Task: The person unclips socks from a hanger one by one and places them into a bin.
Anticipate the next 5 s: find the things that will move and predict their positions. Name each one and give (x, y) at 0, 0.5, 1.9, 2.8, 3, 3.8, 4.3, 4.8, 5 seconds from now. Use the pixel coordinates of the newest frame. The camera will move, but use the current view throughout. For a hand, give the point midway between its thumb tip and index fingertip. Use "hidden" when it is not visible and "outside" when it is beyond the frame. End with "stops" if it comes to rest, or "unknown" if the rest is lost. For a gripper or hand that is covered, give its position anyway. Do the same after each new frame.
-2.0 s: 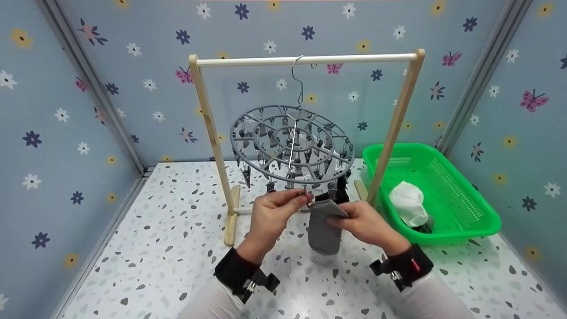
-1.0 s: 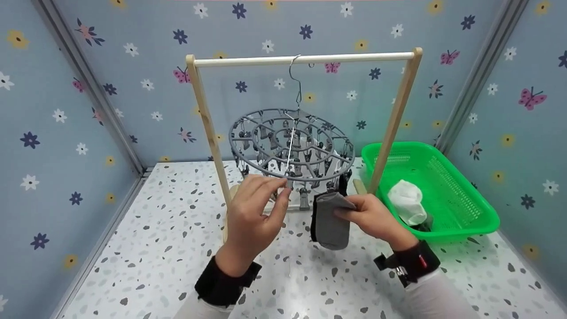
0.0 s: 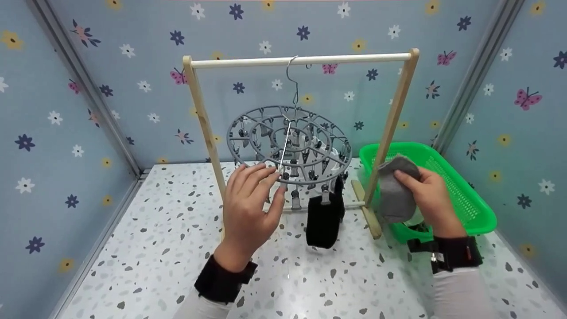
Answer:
gray sock: (397, 189) (417, 193) (417, 207) stops
black sock: (322, 222) (322, 222) (322, 222) (322, 222) (306, 225) (307, 236) stops
left hand: (275, 175) (275, 175) (255, 165) (285, 190) (288, 192) (303, 192) (304, 191) (305, 196) (304, 196)
right hand: (388, 170) (408, 172) (360, 177) (313, 213) (308, 217) (304, 222) (303, 227) stops

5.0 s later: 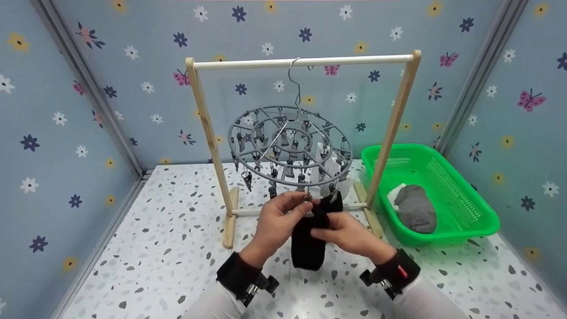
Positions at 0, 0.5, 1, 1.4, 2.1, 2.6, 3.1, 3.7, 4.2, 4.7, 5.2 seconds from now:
black sock: (307, 240) (307, 241) (311, 241) (315, 242) (323, 238) (339, 230) (361, 219) (411, 187) (411, 204) (411, 207) (412, 209)
left hand: (306, 198) (303, 196) (301, 195) (299, 193) (288, 193) (278, 180) (278, 179) (273, 176) (268, 173) (263, 171) (259, 168)
right hand: (304, 228) (305, 230) (309, 233) (314, 235) (320, 232) (336, 222) (355, 206) (404, 167) (405, 180) (408, 179) (371, 181)

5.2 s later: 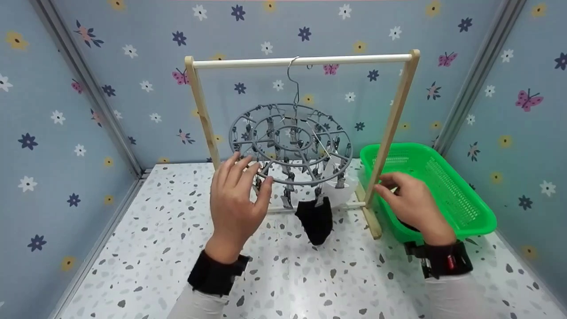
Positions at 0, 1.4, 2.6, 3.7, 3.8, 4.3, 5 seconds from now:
black sock: (315, 220) (309, 220) (314, 230) (314, 235) stops
left hand: (258, 167) (270, 174) (291, 190) (305, 194) stops
right hand: (370, 180) (308, 211) (304, 220) (302, 224) (301, 224) (301, 227) (302, 229)

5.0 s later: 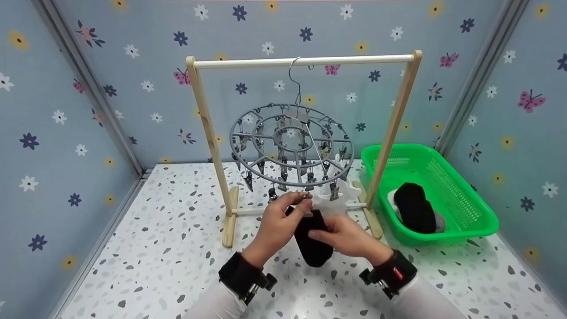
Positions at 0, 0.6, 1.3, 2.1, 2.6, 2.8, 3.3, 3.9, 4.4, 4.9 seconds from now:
black sock: (313, 237) (313, 238) (313, 240) (320, 237) (325, 233) (327, 231) (333, 228) (350, 218) (391, 201) (409, 198)
left hand: (305, 195) (303, 197) (300, 195) (297, 192) (298, 203) (297, 205) (291, 187) (287, 184) (279, 179) (272, 176)
right hand: (303, 230) (301, 230) (303, 234) (312, 233) (317, 229) (317, 228) (324, 223) (343, 213) (380, 183) (401, 179)

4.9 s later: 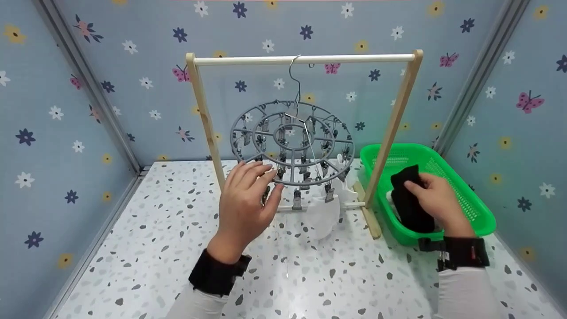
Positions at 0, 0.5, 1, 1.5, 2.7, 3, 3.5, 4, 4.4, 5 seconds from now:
white sock: (322, 217) (322, 217) (322, 217) (322, 217) (312, 237) (313, 239) (312, 244) stops
left hand: (272, 174) (267, 171) (259, 167) (252, 162) (282, 183) (297, 198) (307, 198) stops
right hand: (400, 178) (406, 184) (385, 176) (325, 207) (301, 224) (303, 228) stops

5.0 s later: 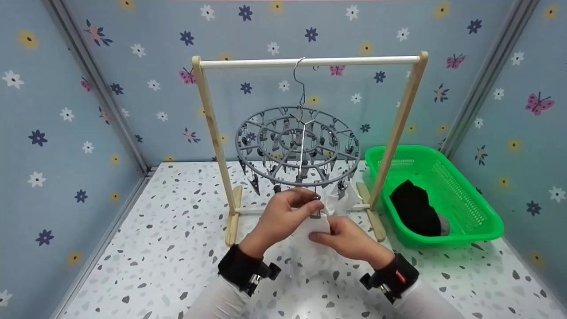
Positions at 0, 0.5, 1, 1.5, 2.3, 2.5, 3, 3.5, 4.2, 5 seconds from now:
white sock: (315, 245) (312, 246) (313, 245) (312, 245) (315, 245) (318, 242) (326, 239) (335, 233) (362, 225) (415, 198)
left hand: (314, 198) (310, 197) (311, 197) (310, 197) (307, 197) (308, 197) (302, 200) (289, 179) (279, 177) (275, 174)
right hand: (304, 233) (304, 234) (304, 235) (306, 236) (308, 235) (311, 234) (318, 230) (325, 226) (353, 209) (409, 181)

